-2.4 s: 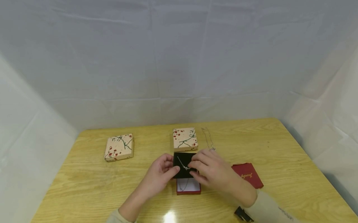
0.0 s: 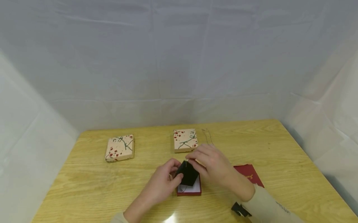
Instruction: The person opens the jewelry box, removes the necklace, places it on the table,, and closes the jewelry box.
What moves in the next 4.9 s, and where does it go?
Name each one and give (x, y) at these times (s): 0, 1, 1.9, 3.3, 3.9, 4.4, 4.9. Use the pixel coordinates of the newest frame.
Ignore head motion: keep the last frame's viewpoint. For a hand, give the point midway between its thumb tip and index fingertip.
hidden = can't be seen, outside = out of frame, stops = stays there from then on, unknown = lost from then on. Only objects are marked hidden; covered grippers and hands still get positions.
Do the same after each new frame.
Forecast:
thin silver necklace: (186, 164) (187, 162) (191, 161) (197, 160) stops
right hand: (183, 159) (183, 155) (187, 153) (194, 150) (197, 147) (196, 147) (194, 146)

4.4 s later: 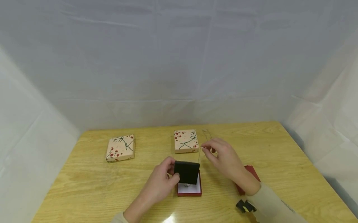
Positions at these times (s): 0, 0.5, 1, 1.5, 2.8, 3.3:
thin silver necklace: (199, 161) (198, 161) (200, 160) (206, 157) (235, 141) (230, 135)
right hand: (196, 148) (195, 146) (197, 144) (203, 140) (235, 123) (229, 115)

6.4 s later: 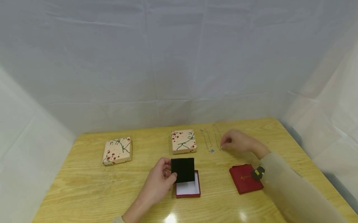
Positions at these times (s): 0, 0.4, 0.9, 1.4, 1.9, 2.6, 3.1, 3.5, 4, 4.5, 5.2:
black foam insert: (183, 170) (183, 170) (183, 170) (183, 170) (183, 169) (185, 167) (187, 169) (187, 170) (192, 171) (196, 173) (198, 179)
left hand: (171, 167) (171, 167) (171, 167) (172, 167) (171, 165) (172, 163) (174, 163) (174, 164) (173, 165) (176, 172) (177, 179)
right hand: (216, 145) (216, 147) (216, 148) (215, 146) (209, 147) (191, 162) (187, 167) (187, 169) (191, 171) (195, 174) (197, 178)

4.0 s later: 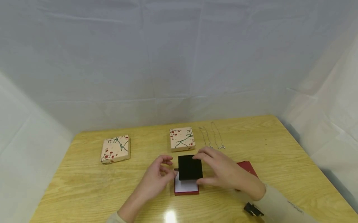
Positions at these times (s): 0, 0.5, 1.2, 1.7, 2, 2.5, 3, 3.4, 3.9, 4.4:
black foam insert: (190, 168) (194, 170) (196, 176) (197, 178) (196, 179) (193, 179) (190, 180) (188, 181) stops
left hand: (171, 163) (174, 169) (175, 176) stops
right hand: (189, 168) (193, 171) (195, 175) (195, 177) (194, 178) (193, 178) (193, 182) (192, 183) (190, 182) (188, 181)

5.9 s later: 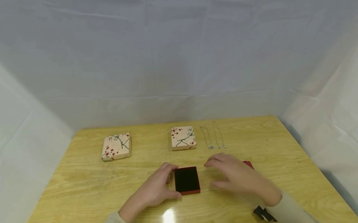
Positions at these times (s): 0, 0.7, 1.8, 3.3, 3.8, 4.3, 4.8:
red jewelry box base: (187, 181) (187, 182) (187, 182) (186, 186) (187, 193) stops
red box lid with gold lettering: (248, 165) (244, 175) (239, 173) (192, 176) (187, 178) stops
right hand: (202, 173) (226, 172) (230, 170) (186, 173) (182, 175) (180, 177) (180, 178)

